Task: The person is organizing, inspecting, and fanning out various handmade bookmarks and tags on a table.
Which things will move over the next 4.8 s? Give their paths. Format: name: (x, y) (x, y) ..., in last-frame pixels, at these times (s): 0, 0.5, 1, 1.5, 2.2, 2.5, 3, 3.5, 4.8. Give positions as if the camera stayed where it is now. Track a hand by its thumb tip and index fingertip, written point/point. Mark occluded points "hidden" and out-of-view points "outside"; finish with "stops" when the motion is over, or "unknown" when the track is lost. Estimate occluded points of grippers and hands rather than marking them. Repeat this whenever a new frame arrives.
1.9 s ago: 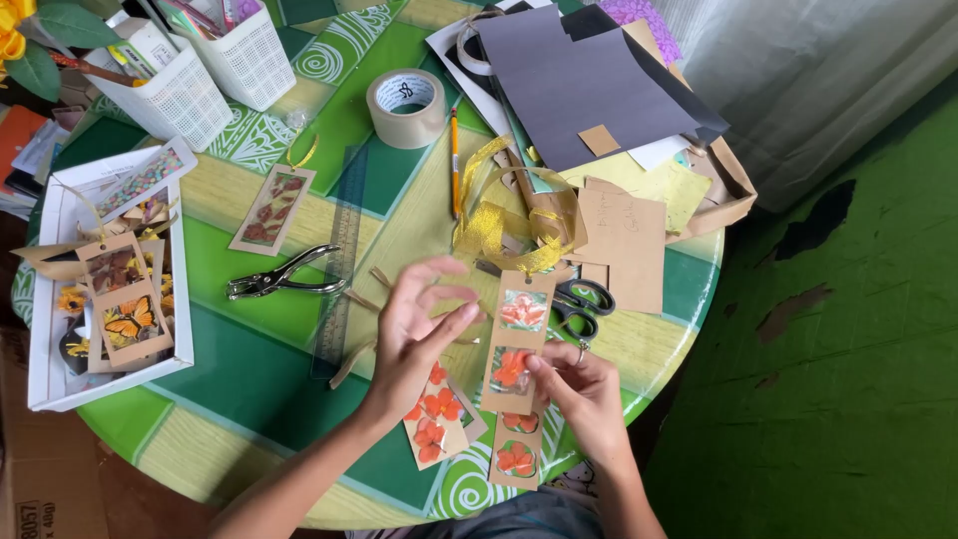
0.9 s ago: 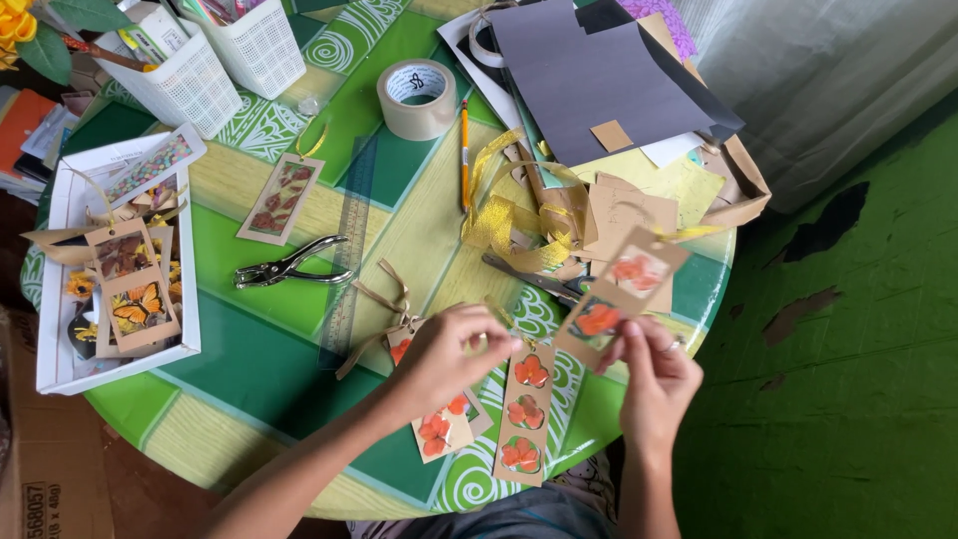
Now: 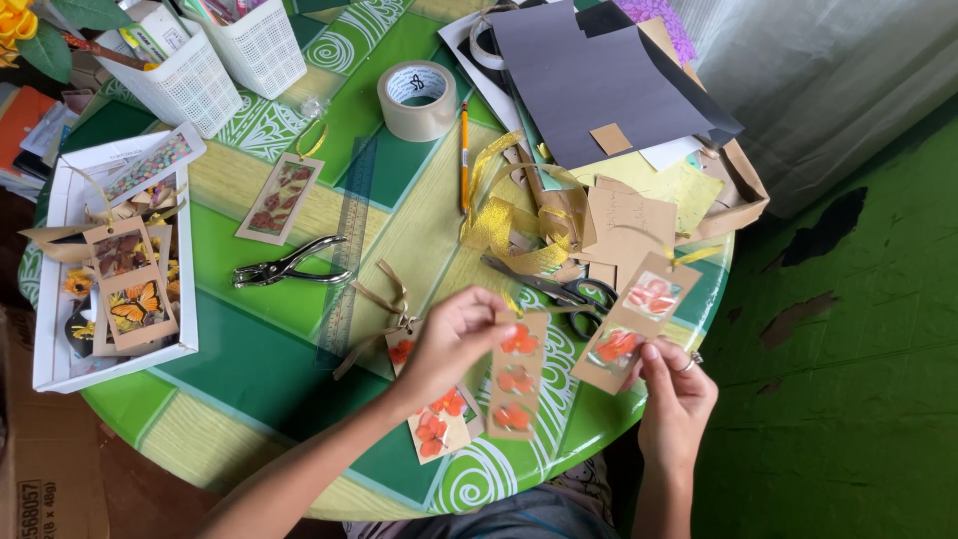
brown bookmark with two square orange-flower windows: (636, 322) (555, 347) (553, 346) (549, 346) (543, 342) (538, 343) (551, 334) (532, 345) (530, 318)
brown bookmark with three rounded orange-flower windows: (515, 376) (494, 352) (496, 350) (503, 339) (510, 331) (503, 328) (483, 324) (481, 336) (472, 324)
left hand: (513, 333)/(511, 320) (473, 296)/(484, 277) (470, 291)/(484, 279) (494, 318)/(492, 284) (489, 305)/(486, 286) (500, 312)/(506, 334) (503, 312)/(513, 341) (500, 316)/(517, 312) (505, 326)/(509, 321)
right hand: (648, 353)/(645, 341) (579, 367)/(563, 360) (577, 369)/(563, 364) (574, 368)/(561, 365) (543, 384)/(540, 374) (537, 382)/(531, 372) (571, 355)/(560, 344) (555, 365)/(544, 349) (554, 364)/(552, 354)

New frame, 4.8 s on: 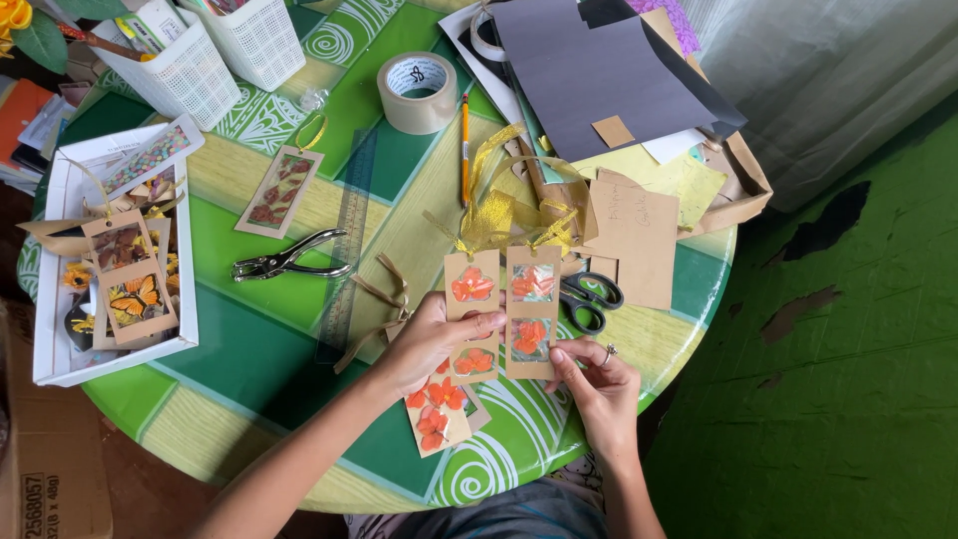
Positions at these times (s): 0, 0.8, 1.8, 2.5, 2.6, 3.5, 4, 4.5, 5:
brown bookmark with two square orange-flower windows: (531, 311) (522, 318) (511, 324) (521, 320) (521, 320) (521, 319) (520, 317) (519, 317) (489, 287)
brown bookmark with three rounded orange-flower windows: (473, 317) (472, 325) (468, 330) (469, 327) (469, 327) (467, 321) (469, 324) (468, 323) (443, 298)
left hand: (506, 319)/(510, 315) (510, 316)/(481, 339) (502, 305)/(509, 314) (490, 315)/(465, 311) (494, 323)/(506, 301) (491, 321)/(500, 307) (493, 324)/(505, 306) (495, 318)/(487, 315) (465, 285)/(437, 274)
right hand: (555, 358)/(553, 348) (548, 362)/(543, 355) (538, 365)/(533, 363) (547, 360)/(543, 356) (548, 361)/(543, 356) (547, 360)/(543, 355) (547, 360)/(543, 355) (546, 361)/(541, 354) (557, 354)/(545, 339)

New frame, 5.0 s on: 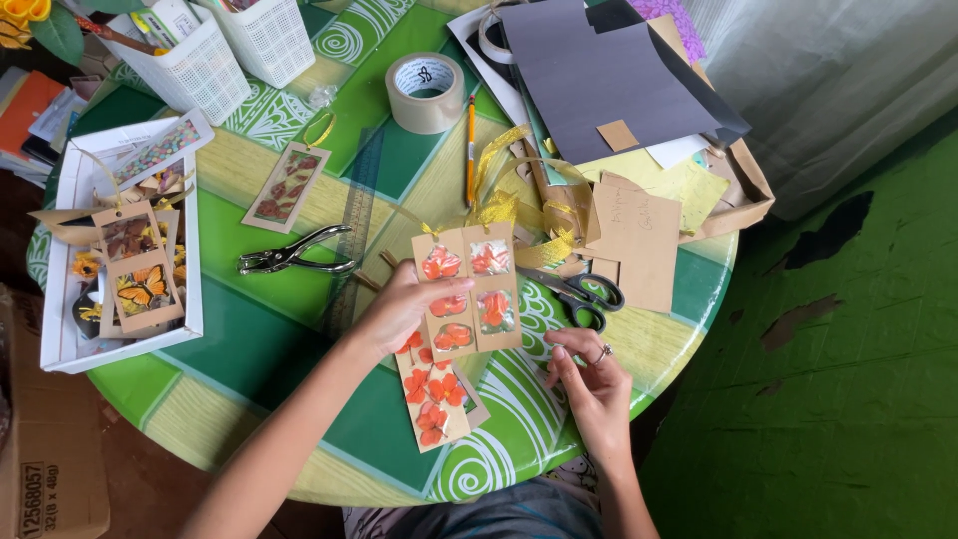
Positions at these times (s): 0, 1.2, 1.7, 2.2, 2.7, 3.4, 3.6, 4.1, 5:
brown bookmark with two square orange-flower windows: (493, 286) (402, 201) (396, 198) (390, 197) (466, 260) (492, 301) stops
brown bookmark with three rounded orange-flower windows: (446, 296) (370, 236) (363, 234) (359, 233) (417, 279) (440, 306) stops
cream bookmark covered in orange flowers: (430, 385) (430, 377) (486, 339) (490, 347) (659, 304) (552, 301) (558, 299) (554, 300) (550, 302)
left hand: (469, 283)/(441, 273) (381, 212)/(378, 215) (375, 209)/(369, 215) (371, 208)/(363, 214) (443, 264)/(445, 245) (473, 296)/(484, 283) (476, 300)/(488, 281) (473, 297)/(466, 298) (476, 300)/(481, 294)
right hand: (558, 354)/(547, 339) (407, 459)/(436, 364) (499, 401)/(519, 317) (528, 371)/(517, 343) (639, 345)/(655, 336) (563, 351)/(570, 320) (570, 347)/(578, 318) (571, 345)/(593, 301) (568, 346)/(587, 304)

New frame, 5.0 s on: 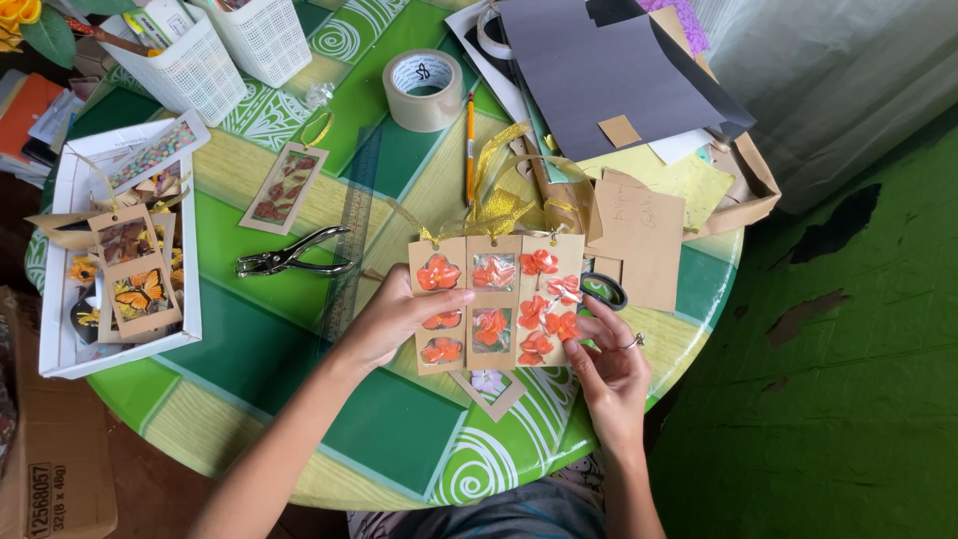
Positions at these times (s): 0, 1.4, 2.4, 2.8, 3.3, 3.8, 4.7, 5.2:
brown bookmark with two square orange-flower windows: (493, 301) (413, 204) (407, 192) (401, 190) (424, 207) (439, 225) hidden hidden
brown bookmark with three rounded orange-flower windows: (440, 307) (373, 231) (391, 238) (386, 238) (405, 253) (418, 265) (413, 279) hidden
cream bookmark covered in orange flowers: (549, 299) (453, 214) (447, 208) (442, 207) (460, 224) (482, 222) (443, 263) (331, 217)
brown bookmark with two purple-flower windows: (482, 376) (482, 376) (482, 376) (482, 376) (482, 376) (482, 376) (482, 376) (462, 364)
left hand: (473, 299)/(479, 292) (393, 223)/(385, 210) (431, 236)/(414, 205) (431, 232)/(413, 202) (451, 245)/(434, 214) (432, 232)/(422, 236) (471, 252)/(465, 243) (346, 197)/(357, 182)
right hand: (568, 345)/(587, 301) (461, 250)/(462, 229) (456, 249)/(460, 236) (467, 222)/(462, 211) (479, 212)/(477, 206) (501, 196)/(496, 190) (457, 244)/(467, 224) (422, 382)/(435, 300)

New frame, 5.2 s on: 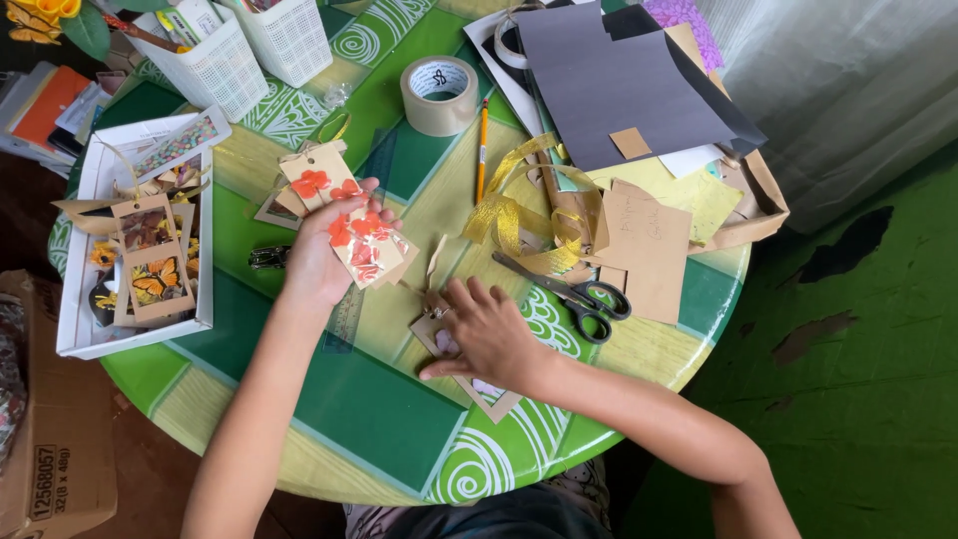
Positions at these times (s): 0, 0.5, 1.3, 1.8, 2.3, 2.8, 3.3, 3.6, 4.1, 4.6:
brown bookmark with two square orange-flower windows: hidden hidden hidden hidden hidden (438, 255) (393, 231) (422, 196) (430, 203) (431, 201)
brown bookmark with three rounded orange-flower windows: hidden hidden hidden hidden hidden (427, 278) (388, 249) (414, 211) stops
cream bookmark covered in orange flowers: (346, 216) (359, 226) (429, 266) (442, 281) (448, 282) (461, 272) (416, 228) (445, 203) (457, 200) (457, 199)
brown bookmark with two purple-flower windows: (467, 361) (509, 333) (469, 285) (484, 293) (485, 298) (494, 285) (449, 244) (473, 215) (485, 206) (487, 204)
left hand: (362, 196)/(373, 183) (379, 206)/(384, 199) (504, 266)/(502, 251) (505, 286)/(491, 255) (503, 292)/(490, 260) (501, 246)/(481, 254) (457, 243)/(435, 215) (436, 223)/(446, 219) (426, 233)/(433, 222) (444, 238)/(445, 224)
right hand: (425, 380)/(442, 301) (471, 304)/(449, 269) (519, 210)/(522, 174) (489, 249)/(489, 234) (498, 229)/(495, 220) (504, 222)/(512, 208) (465, 258)/(472, 234) (449, 243)/(460, 248) (470, 237)/(488, 248) (474, 237)/(490, 236)

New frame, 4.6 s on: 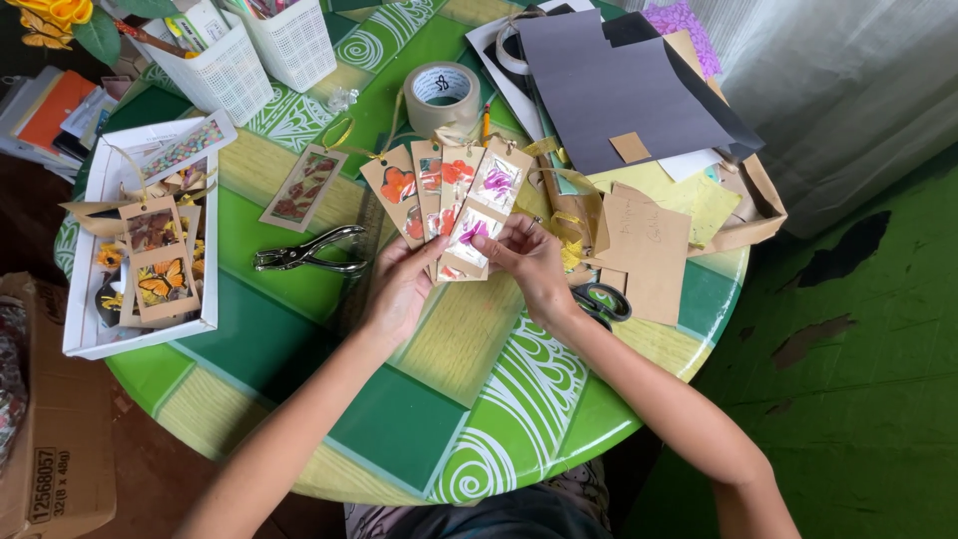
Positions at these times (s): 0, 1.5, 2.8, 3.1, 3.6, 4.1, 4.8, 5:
brown bookmark with two square orange-flower windows: (430, 204) (407, 209) (467, 213) (468, 215) (436, 194) (442, 191) (418, 179) (429, 184)
brown bookmark with three rounded orange-flower windows: (407, 210) (383, 227) (402, 207) (402, 207) (396, 205) (411, 205) (394, 201) (404, 206)
cream bookmark covered in orange flowers: (455, 202) (435, 198) (560, 143) (561, 143) (512, 162) (471, 198) (453, 185) (463, 189)
brown bookmark with two purple-flower windows: (485, 207) (477, 204) (578, 171) (577, 173) (547, 185) (509, 210) (528, 196) (515, 203)
right hand: (473, 240)/(488, 239) (500, 221)/(492, 212) (577, 180)/(575, 169) (575, 181)/(574, 169) (541, 190)/(541, 180) (500, 214)/(501, 198) (517, 200)/(525, 189) (504, 212)/(519, 201)

